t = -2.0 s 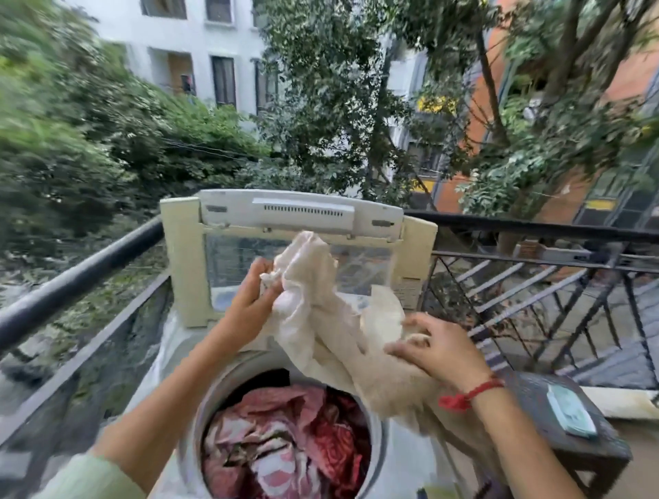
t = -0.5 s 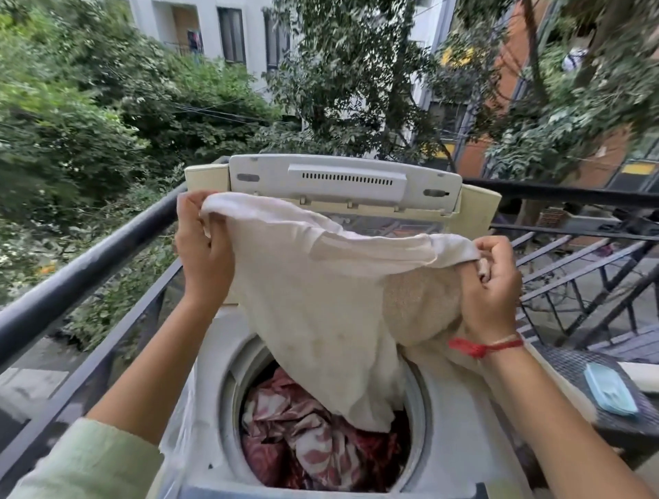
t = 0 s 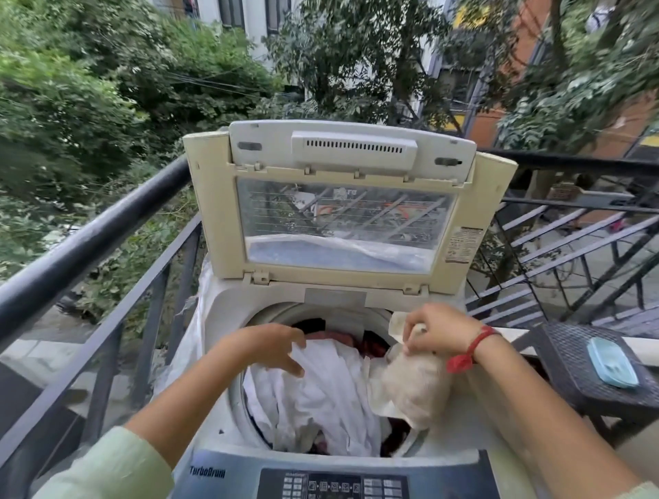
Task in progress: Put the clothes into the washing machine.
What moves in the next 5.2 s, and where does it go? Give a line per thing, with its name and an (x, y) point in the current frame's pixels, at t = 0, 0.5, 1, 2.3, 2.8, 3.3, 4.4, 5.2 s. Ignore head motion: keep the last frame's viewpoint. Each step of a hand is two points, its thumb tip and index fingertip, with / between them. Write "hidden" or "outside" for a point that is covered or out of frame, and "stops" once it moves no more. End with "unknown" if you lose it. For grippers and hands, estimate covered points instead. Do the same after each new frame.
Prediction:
beige towel: (417, 383) (384, 396) (370, 333) (310, 383) (331, 396) (326, 395) stops
left hand: (305, 370)/(308, 341) (328, 380)/(315, 365) (327, 278)/(332, 280) (292, 390)/(298, 318) (295, 404)/(305, 353) (297, 421)/(305, 357) (307, 424)/(282, 357) (424, 356)/(414, 336)
right hand: (403, 336)/(402, 334) (369, 357)/(372, 357) (366, 337)/(380, 289) (345, 425)/(328, 359) (352, 445)/(350, 367) (347, 447)/(348, 370) (351, 436)/(349, 368) (485, 388)/(488, 367)

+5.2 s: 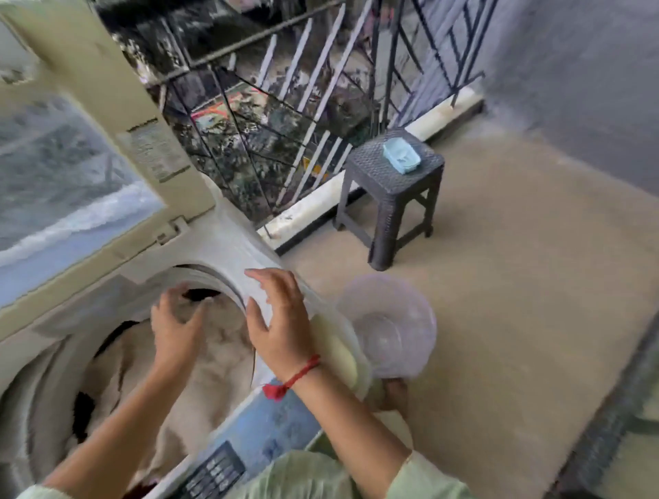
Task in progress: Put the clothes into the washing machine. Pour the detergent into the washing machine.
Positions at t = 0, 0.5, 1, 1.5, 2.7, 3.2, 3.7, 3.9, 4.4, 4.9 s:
grey detergent drawer: (77, 307) (77, 307) (77, 307) (77, 307) (89, 309) (93, 310) stops
left hand: (211, 296)/(195, 282) (194, 310)/(189, 298) (21, 395)/(17, 383) (30, 384)/outside (60, 351)/outside (55, 356)/outside (62, 365)/outside (64, 356)/outside (173, 283)/(118, 246) (437, 219)/(405, 179)
right hand: (253, 297)/(249, 272) (244, 313)/(242, 285) (159, 350)/(150, 319) (102, 348)/(112, 325) (88, 295)/(115, 308) (98, 306)/(127, 313) (106, 332)/(103, 339) (132, 315)/(123, 322) (271, 231)/(268, 231) (543, 215)/(549, 212)

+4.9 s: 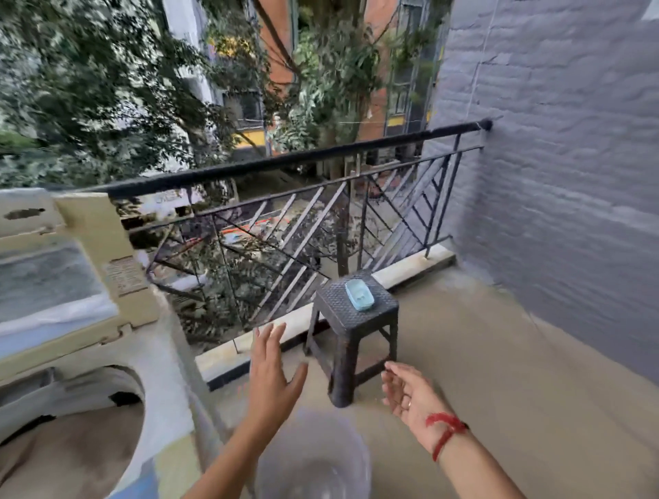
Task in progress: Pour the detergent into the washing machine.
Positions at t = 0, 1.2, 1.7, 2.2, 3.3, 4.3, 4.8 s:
small light-blue detergent scoop: (359, 295) (359, 295) (359, 295) (359, 295) (357, 298) (356, 266) (371, 361)
left hand: (302, 358)/(281, 322) (356, 296)/(339, 286) (351, 292)/(337, 289) (364, 303)/(350, 301) (369, 305)/(349, 301) (351, 293)/(328, 292) (421, 403)/(380, 460)
right hand: (385, 368)/(385, 366) (409, 280)/(408, 280) (374, 277)/(371, 277) (361, 295)/(361, 291) (360, 296)/(358, 296) (363, 268)/(358, 266) (384, 357)/(373, 358)

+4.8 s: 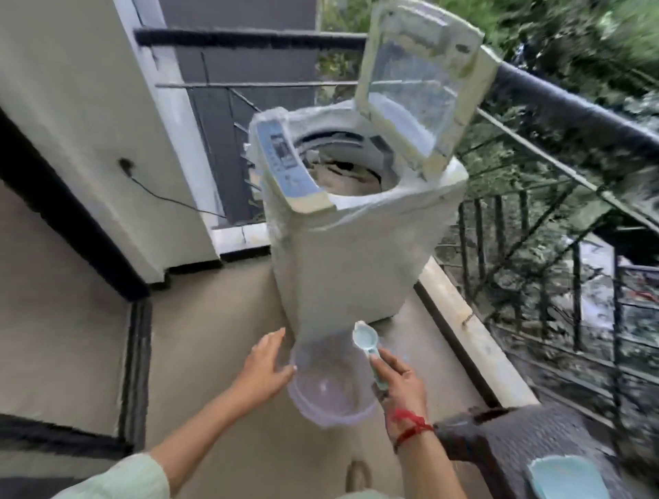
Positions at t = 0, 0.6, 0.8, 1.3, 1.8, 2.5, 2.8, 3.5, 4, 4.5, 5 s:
small light-blue detergent scoop: (368, 345) (306, 228) (330, 186) (371, 151) (390, 151) (383, 144) (385, 137) (396, 154) (383, 152) (394, 158) (357, 149)
left hand: (300, 364)/(282, 327) (239, 235)/(230, 207) (271, 178)/(270, 156) (330, 142)/(338, 125) (370, 140)/(366, 142) (373, 137)/(371, 145) (373, 133)/(371, 148) (361, 141)/(363, 146) (364, 137)/(366, 143) (375, 140)/(378, 139) (344, 139)/(349, 138)
right hand: (368, 358)/(371, 347) (302, 237)/(304, 229) (325, 192)/(331, 185) (367, 150)/(372, 147) (385, 151)/(392, 151) (380, 144)/(384, 145) (384, 139)/(384, 138) (387, 155)/(395, 157) (374, 135)/(383, 163) (385, 155)/(387, 155) (351, 151)/(350, 150)

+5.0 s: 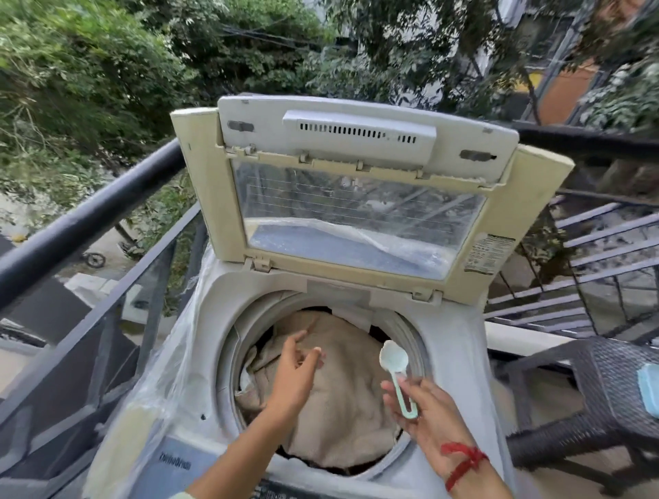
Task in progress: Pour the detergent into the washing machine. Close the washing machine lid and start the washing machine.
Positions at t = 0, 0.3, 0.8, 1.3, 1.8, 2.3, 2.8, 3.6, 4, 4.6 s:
small light-blue detergent scoop: (395, 366) (479, 435) outside outside outside outside outside outside stops
left hand: (318, 350)/(309, 333) (380, 414)/(379, 402) outside outside outside outside outside outside outside outside
right hand: (396, 380)/(393, 380) (490, 456)/(490, 461) outside outside outside outside outside outside outside outside

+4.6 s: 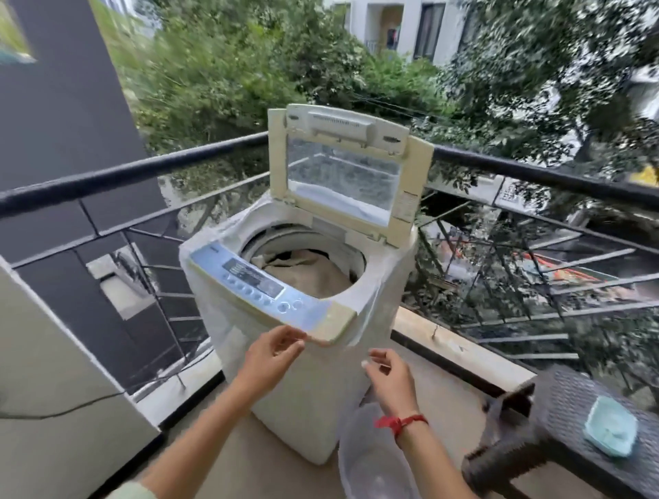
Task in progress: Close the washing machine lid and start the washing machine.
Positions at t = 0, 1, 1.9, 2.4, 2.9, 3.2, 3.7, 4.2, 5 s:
folding washing machine lid with window: (345, 173) (345, 173) (316, 156) (289, 165) (286, 212) (289, 225) (297, 238) stops
left hand: (305, 344)/(308, 340) (277, 158)/(281, 146) (298, 123)/(312, 103) (252, 171)/(268, 138) (225, 228)/(244, 222) (217, 260)/(241, 242) (217, 271)/(243, 250) (216, 269)/(243, 244) (206, 289)/(244, 243)
right hand: (361, 364)/(365, 355) (324, 162)/(331, 154) (313, 113)/(350, 103) (285, 141)/(303, 156) (243, 218)/(270, 234) (239, 236)/(263, 250) (248, 246)/(281, 258) (234, 254)/(279, 260) (259, 284)/(287, 270)

